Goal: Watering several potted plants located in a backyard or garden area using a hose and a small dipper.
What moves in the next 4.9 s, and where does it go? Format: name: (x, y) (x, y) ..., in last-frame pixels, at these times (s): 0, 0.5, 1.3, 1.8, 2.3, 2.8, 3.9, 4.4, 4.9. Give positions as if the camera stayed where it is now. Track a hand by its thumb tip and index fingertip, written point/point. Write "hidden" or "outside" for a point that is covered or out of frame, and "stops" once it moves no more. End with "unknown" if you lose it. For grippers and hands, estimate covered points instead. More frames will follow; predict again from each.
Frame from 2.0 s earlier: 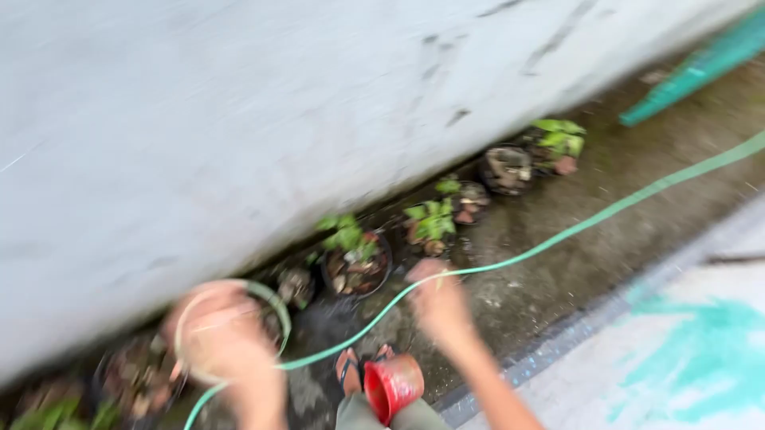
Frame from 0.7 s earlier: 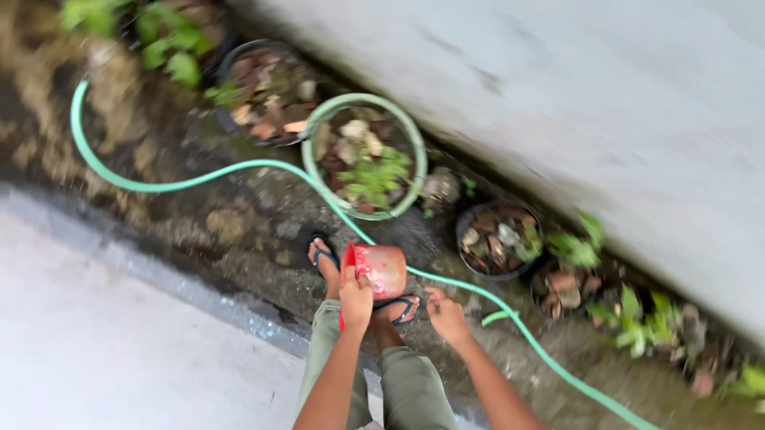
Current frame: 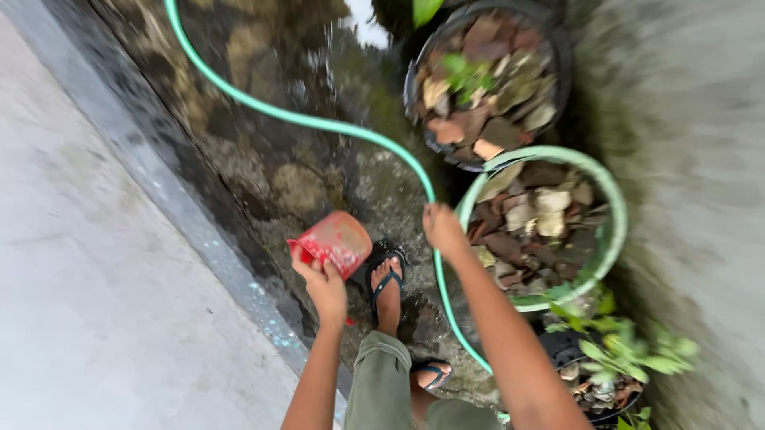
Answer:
red plastic dipper: (333, 244) (355, 227) (481, 299) outside outside outside outside outside outside
green garden hose: (433, 215) (438, 187) (454, 373) outside outside outside outside outside outside
left hand: (326, 262)/(299, 246) (354, 260)/(357, 248) (429, 288)/(430, 293) outside outside outside outside outside outside
right hand: (424, 214)/(428, 209) (433, 182)/(443, 171) (453, 412)/(466, 402) outside outside outside outside outside outside

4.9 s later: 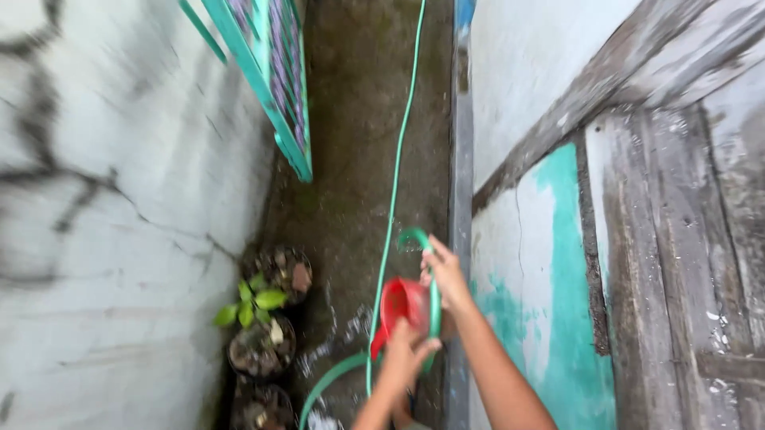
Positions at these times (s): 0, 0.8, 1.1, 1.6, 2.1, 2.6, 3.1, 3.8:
red plastic dipper: (404, 309) (360, 233) (370, 223) (391, 177) (405, 178) (405, 144) (425, 160) (410, 191)
green garden hose: (434, 311) (460, 312) (476, 304) (482, 281) (429, 189) (386, 162) (435, 138) (392, 171)
left hand: (431, 343)/(421, 336) (327, 245)/(334, 231) (380, 219)/(379, 215) (392, 214)/(396, 208) (396, 161)/(405, 163) (395, 121)/(391, 141) (433, 153)/(425, 154) (400, 177)/(394, 186)
right hand: (423, 257)/(428, 239) (459, 315)/(461, 288) (469, 308)/(471, 280) (476, 283)/(481, 258) (423, 191)/(432, 175) (394, 150)/(395, 147) (442, 81)/(441, 95) (372, 101)/(371, 110)

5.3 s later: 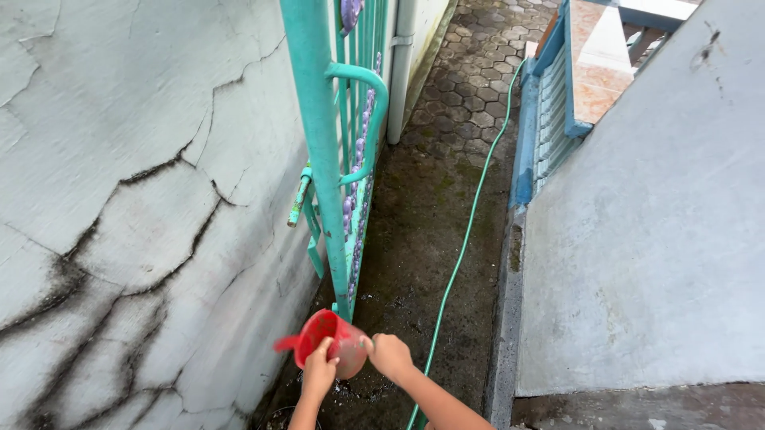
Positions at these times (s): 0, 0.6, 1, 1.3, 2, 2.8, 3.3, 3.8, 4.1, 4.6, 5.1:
red plastic dipper: (331, 344) (364, 346) (376, 353) (371, 345) (387, 351) (442, 281) (446, 233) (432, 167) (437, 168) (466, 140) (473, 128)
green garden hose: (417, 408) (437, 422) (427, 416) (455, 383) (475, 389) (497, 367) (484, 302) (482, 212) (479, 211) (496, 194) (491, 167)
left hand: (336, 356)/(334, 339) (329, 359)/(336, 348) (364, 357)/(362, 348) (381, 379)/(391, 362) (400, 373)/(401, 365) (440, 304)/(444, 301) (440, 252)/(447, 249) (431, 185)/(434, 184) (436, 181)/(440, 179) (465, 153)/(470, 151) (469, 138)/(473, 138)
right hand: (361, 339)/(373, 352) (409, 336)/(419, 355) (390, 345)/(400, 351) (391, 351)/(410, 365) (415, 356)/(432, 368) (464, 294)/(472, 316) (482, 242)/(479, 262) (512, 164)/(507, 185) (495, 161)/(488, 179) (487, 152)/(485, 170) (489, 132)/(488, 143)

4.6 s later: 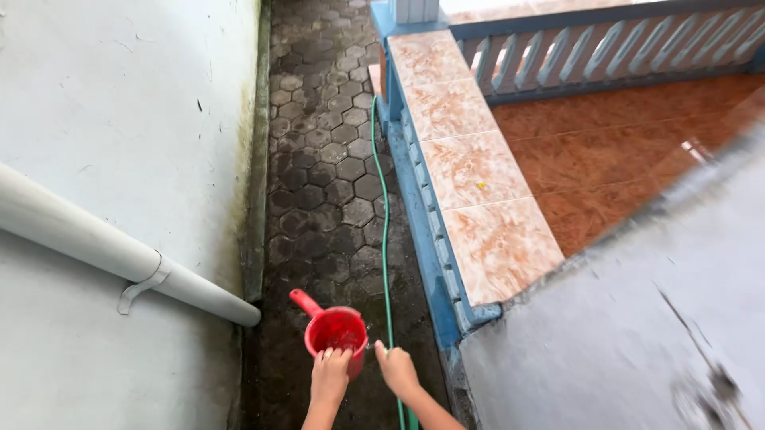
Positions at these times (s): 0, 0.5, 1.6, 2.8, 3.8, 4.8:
red plastic dipper: (337, 337) (340, 281) (335, 252) (266, 128) (441, 132) (451, 134)
green garden hose: (412, 416) (390, 357) (387, 330) (352, 264) (373, 278) (372, 152)
left hand: (344, 364)/(349, 354) (344, 309)/(349, 306) (336, 278)/(342, 277) (292, 137)/(289, 137) (428, 169)/(437, 162) (376, 199)/(377, 202)
right hand: (374, 342)/(384, 363) (365, 292)/(371, 303) (387, 281)/(396, 288) (353, 198)/(358, 214) (396, 230)/(405, 250) (365, 138)/(371, 150)

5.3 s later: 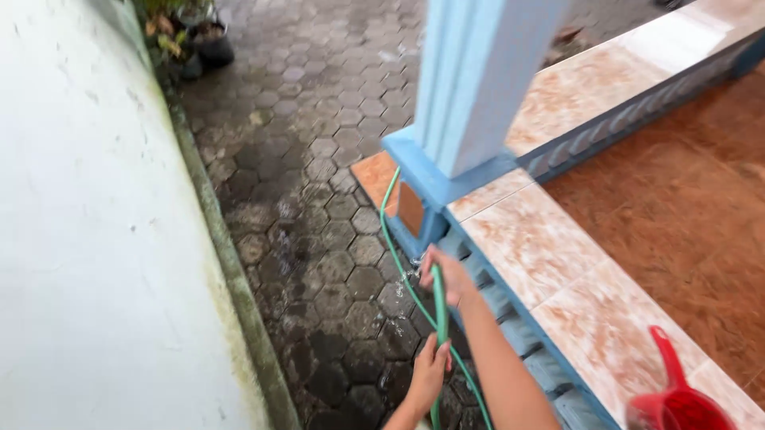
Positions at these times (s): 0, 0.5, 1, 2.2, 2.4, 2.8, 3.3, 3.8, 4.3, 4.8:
green garden hose: (442, 328) (389, 246) (333, 182) (323, 50) (331, 40) (355, 10) (388, 23) (416, 9) (414, 41) (436, 75)
left hand: (447, 342)/(450, 345) (393, 257)/(395, 262) (334, 163)/(339, 161) (330, 38)/(336, 40) (339, 31)/(346, 34) outside/(370, 0) (401, 11)/(402, 18) outside/(427, 2) (426, 37)/(423, 41) (435, 50)/(439, 46)
right hand: (429, 245)/(429, 257) (382, 193)/(376, 193) (324, 138)/(324, 147) (329, 14)/(328, 22) (339, 5)/(338, 13) outside (407, 14)/(406, 18) (427, 11)/(425, 17) (430, 54)/(430, 58) (433, 69)/(440, 72)

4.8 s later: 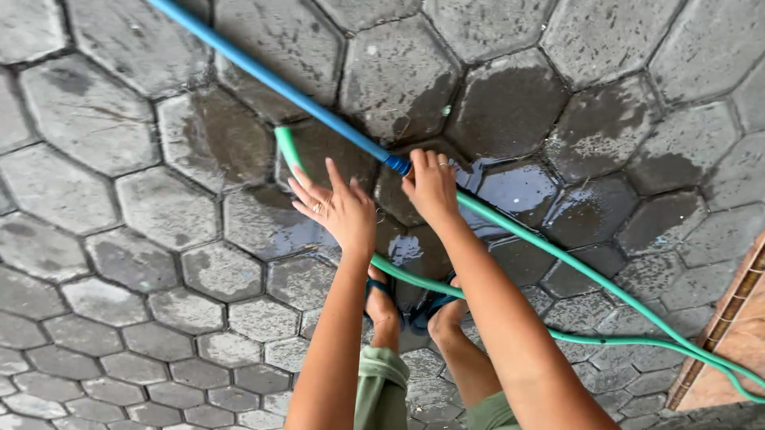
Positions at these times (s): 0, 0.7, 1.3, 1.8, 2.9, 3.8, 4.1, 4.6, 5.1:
green garden hose: (472, 205) (467, 264) (445, 253) (473, 355) outside outside outside outside outside
blue garden hose: (269, 79) (195, 126) (280, 143) (280, 143) hidden hidden hidden hidden hidden
left hand: (351, 179)/(329, 157) (247, 143)/(260, 157) (321, 218)/(308, 223) (406, 296)/(392, 269) outside outside outside outside outside
right hand: (403, 180)/(415, 157) (387, 260)/(400, 245) (383, 267)/(390, 248) (422, 288)/(428, 274) outside outside outside outside outside

